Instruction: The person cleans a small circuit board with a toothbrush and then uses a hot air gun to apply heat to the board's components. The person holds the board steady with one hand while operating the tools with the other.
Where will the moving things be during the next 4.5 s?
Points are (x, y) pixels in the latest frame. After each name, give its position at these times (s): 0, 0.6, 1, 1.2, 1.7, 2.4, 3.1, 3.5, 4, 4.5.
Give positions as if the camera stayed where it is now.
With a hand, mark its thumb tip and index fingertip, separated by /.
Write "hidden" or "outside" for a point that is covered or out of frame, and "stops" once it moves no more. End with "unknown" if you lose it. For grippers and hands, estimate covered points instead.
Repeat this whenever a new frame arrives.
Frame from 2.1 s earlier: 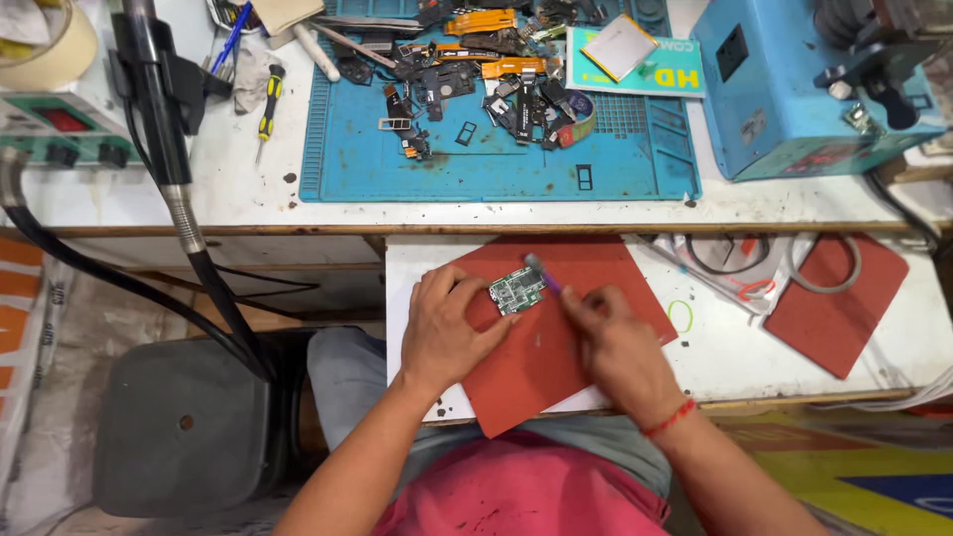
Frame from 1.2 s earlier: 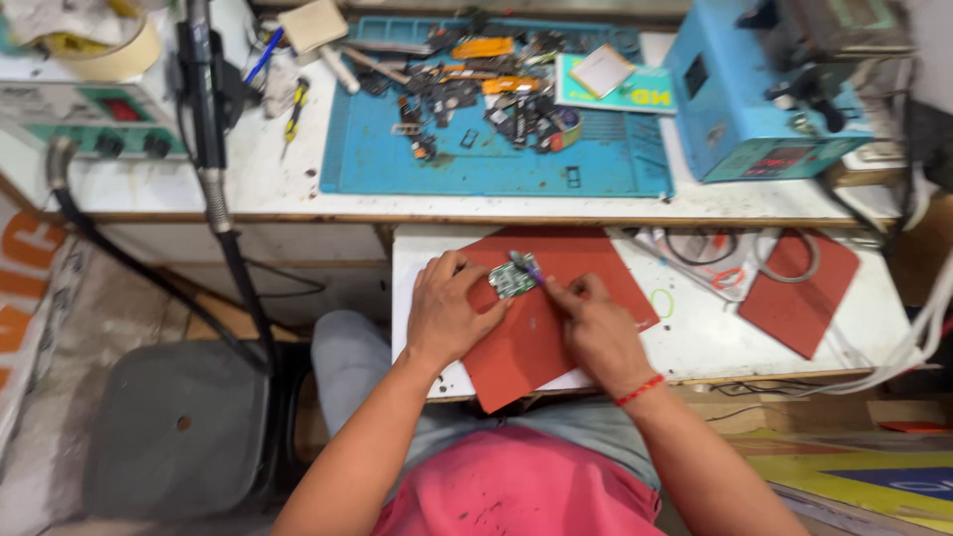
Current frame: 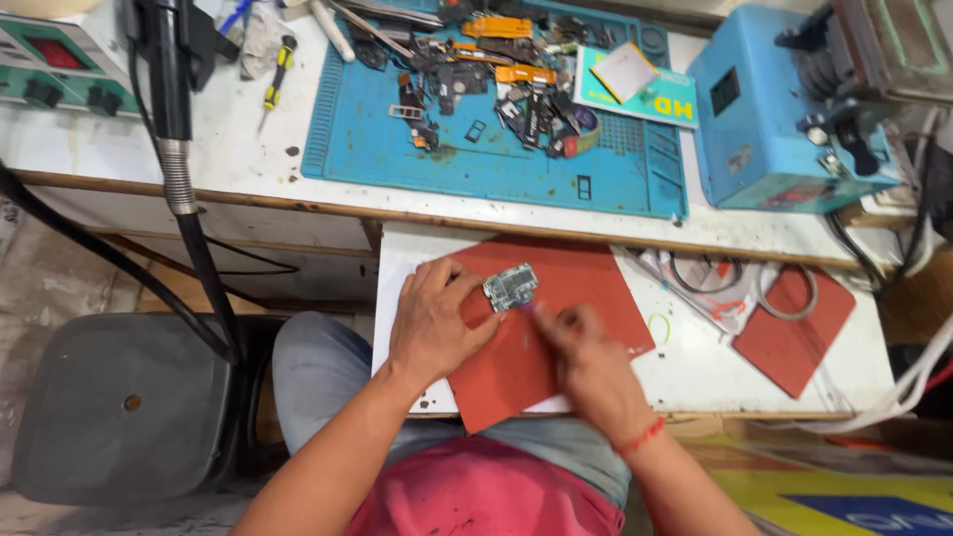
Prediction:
purple toothbrush: (532, 311) (531, 290) (513, 317) (523, 300) (520, 307) (528, 299) (540, 276) (538, 265) (531, 262) (499, 265)
small green circuit board: (511, 287) (510, 277) (508, 288) (517, 271) (508, 278) (511, 275) (502, 275) stops
left hand: (499, 311)/(483, 274) (499, 301)/(480, 267) (499, 305)/(485, 267) (499, 301)/(483, 267) (500, 306)/(484, 271) (503, 308)/(489, 271) (499, 307)/(481, 269) (492, 302)/(475, 266) (490, 298)/(470, 261) (486, 308)/(460, 265)
right hand: (568, 343)/(537, 301) (562, 334)/(531, 287) (552, 340)/(513, 296) (567, 338)/(525, 290) (560, 343)/(525, 301) (556, 335)/(527, 298) (568, 327)/(548, 277) (566, 313)/(544, 271) (557, 308)/(532, 266) (528, 309)/(504, 272)

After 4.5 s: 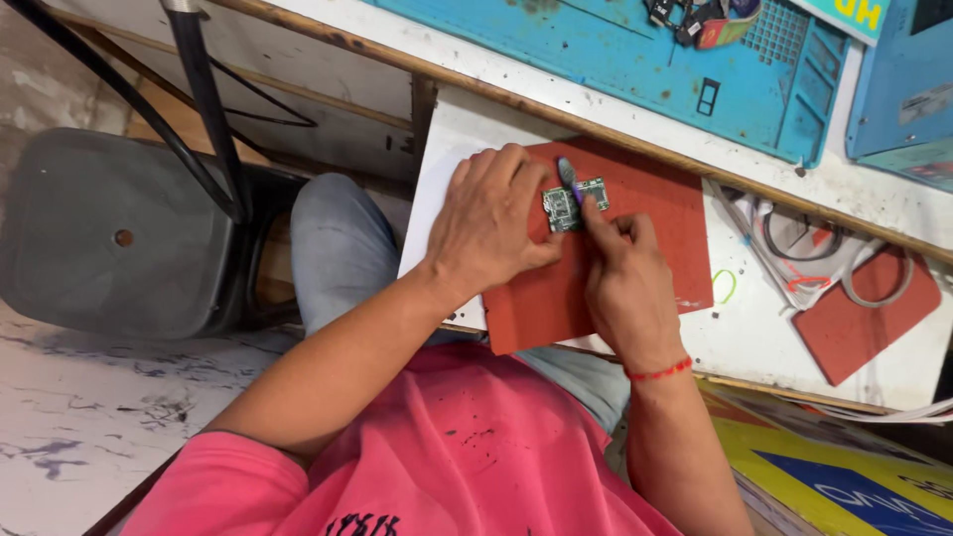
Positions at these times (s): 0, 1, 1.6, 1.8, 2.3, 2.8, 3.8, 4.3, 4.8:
purple toothbrush: (582, 198) (596, 219) (569, 233) (584, 222) (600, 227) (594, 227) (621, 206) (627, 207) (635, 193)
small green circuit board: (573, 204) (577, 199) (578, 200) (596, 190) (607, 198) (597, 200) stops
left hand: (554, 246)/(539, 189) (556, 235)/(547, 185) (560, 235)/(550, 184) (567, 231)/(558, 185) (581, 238)/(578, 186) (571, 235)/(565, 187) (645, 380)/(658, 290) (679, 363)/(689, 259) (611, 260)/(602, 172)
right hand: (602, 259)/(585, 209) (624, 273)/(601, 214) (610, 274)/(586, 225) (619, 278)/(599, 213) (622, 291)/(599, 225) (619, 274)/(600, 218) (627, 250)/(627, 208) (633, 250)/(632, 202) (636, 252)/(640, 198)

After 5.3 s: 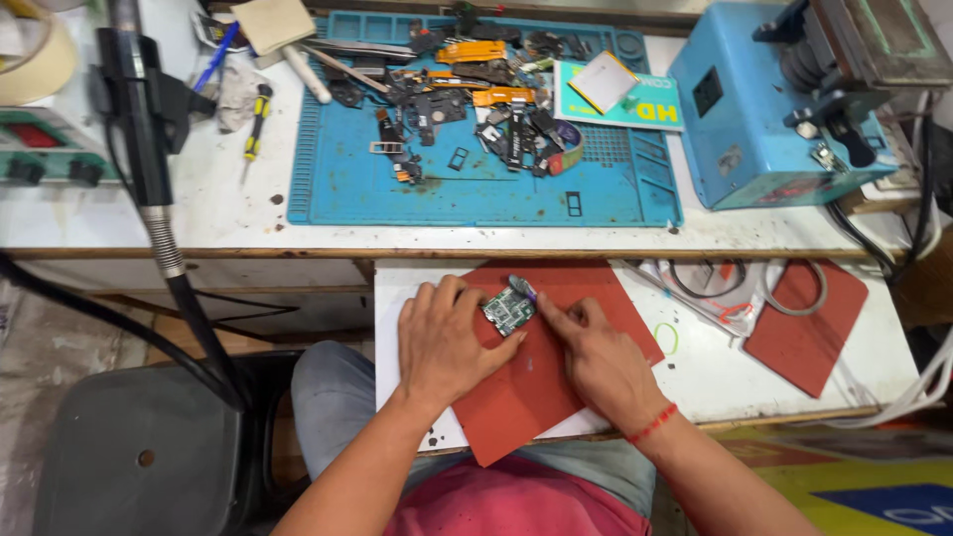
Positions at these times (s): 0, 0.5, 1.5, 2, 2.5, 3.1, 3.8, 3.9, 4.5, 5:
purple toothbrush: (538, 299) (556, 295) (527, 340) (518, 337) (525, 321) (529, 331) (543, 296) (517, 333) (558, 307) (530, 338)
left hand: (512, 335)/(487, 305) (513, 336)/(490, 295) (508, 338)/(488, 291) (508, 333)/(491, 297) (507, 337)/(486, 301) (505, 341)/(486, 300) (509, 335)/(489, 301) (507, 334)/(489, 298) (504, 338)/(489, 299) (509, 359)/(496, 321)
right hand: (576, 347)/(542, 298) (587, 341)/(558, 298) (567, 373)/(527, 321) (561, 366)/(526, 321) (562, 361)/(531, 318) (567, 365)/(529, 317) (572, 349)/(549, 297) (564, 360)/(525, 313) (588, 360)/(565, 307) (540, 363)/(545, 344)

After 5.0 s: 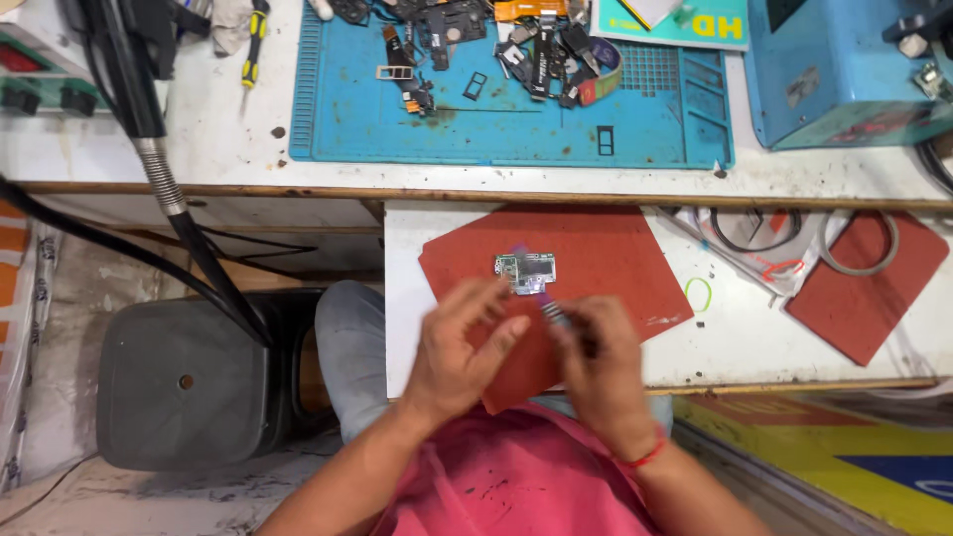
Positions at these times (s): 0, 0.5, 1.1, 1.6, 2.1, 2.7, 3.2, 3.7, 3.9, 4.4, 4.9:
purple toothbrush: (548, 302) (522, 339) (501, 271) (494, 304) (483, 296) (506, 305) (522, 312) (503, 316) (492, 295) (498, 307) (499, 311)
small green circuit board: (524, 271) (524, 271) (528, 274) (522, 283) (521, 283) (509, 291) (516, 287) (517, 290) (522, 284) stops
left hand: (522, 326)/(510, 284) (511, 346)/(515, 378) (484, 327)/(490, 278) (480, 348)/(489, 298) (472, 360)/(483, 314) (478, 348)/(488, 303) (489, 358)/(501, 307) (477, 360)/(489, 314) (481, 349)/(484, 308) (477, 347)/(489, 308) (472, 354)/(484, 313)
right hand: (558, 329)/(563, 310) (548, 343)/(524, 316) (550, 298)/(547, 255) (546, 298)/(548, 258) (543, 299)/(549, 262) (550, 300)/(538, 268) (549, 297)/(544, 269) (553, 300)/(547, 271) (555, 296)/(545, 263) (535, 304)/(529, 260) (542, 303)/(531, 262)

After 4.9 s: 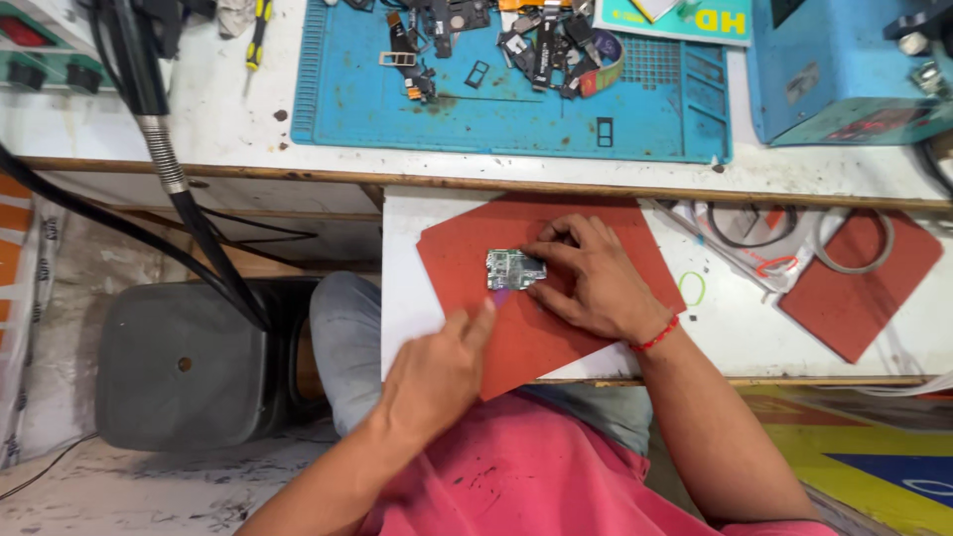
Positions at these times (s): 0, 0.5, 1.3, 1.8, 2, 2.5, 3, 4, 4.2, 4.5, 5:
purple toothbrush: (494, 301) (496, 295) (482, 299) (498, 314) (492, 310) (473, 267) (490, 296) (490, 288) (478, 281) (486, 286) (497, 282)
left hand: (466, 343)/(480, 303) (468, 337)/(478, 298) (465, 346)/(481, 303) (477, 352)/(486, 322) (470, 361)/(481, 316) (461, 331)/(469, 275) (469, 336)/(485, 288) (459, 332)/(482, 286) (453, 335)/(473, 287) (457, 327)/(474, 280) (462, 332)/(480, 285)
right hand: (538, 294)/(528, 253) (543, 295)/(529, 254) (538, 282)/(529, 245) (534, 278)/(526, 247) (536, 274)/(525, 245) (538, 277)/(527, 250) (538, 279)/(525, 249) (536, 273)/(527, 245) (535, 273)/(526, 245) (536, 277)/(525, 244) (544, 277)/(534, 245)

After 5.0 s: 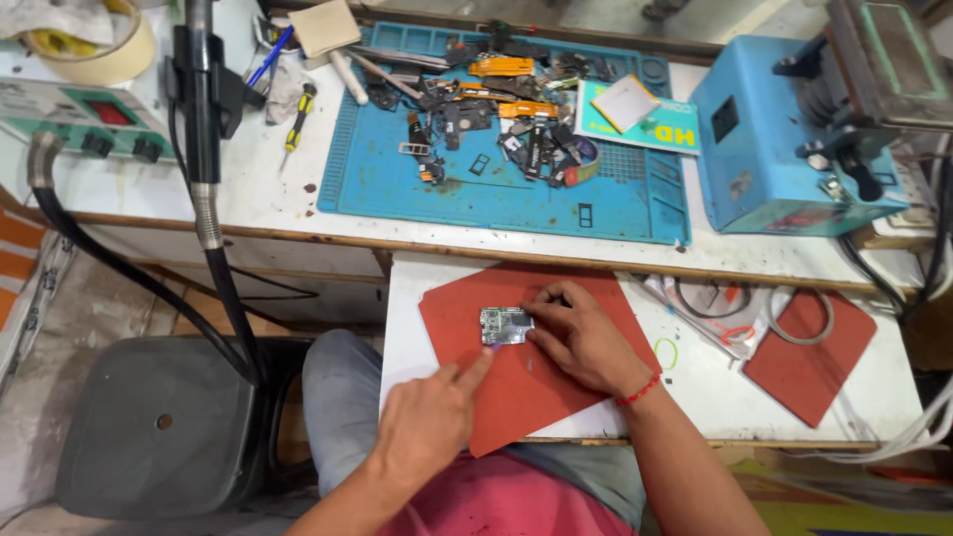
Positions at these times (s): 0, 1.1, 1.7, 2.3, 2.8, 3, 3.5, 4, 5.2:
purple toothbrush: (491, 347) (479, 329) (488, 349) (482, 339) (464, 348) (476, 342) (482, 347) (487, 355) (475, 335)
left hand: (457, 394)/(475, 349) (457, 382)/(474, 340) (458, 386)/(477, 338) (461, 396)/(478, 347) (462, 402)/(465, 353) (470, 396)/(469, 347) (486, 403)/(486, 345) (477, 419)/(477, 371) (480, 392)/(475, 343)
right hand: (534, 344)/(526, 314) (531, 335)/(522, 305) (529, 330)/(520, 301) (529, 334)/(518, 306) (531, 336)/(518, 312) (530, 336)/(518, 313) (525, 332)/(513, 311) (524, 329)/(512, 308) (519, 323)/(506, 302)

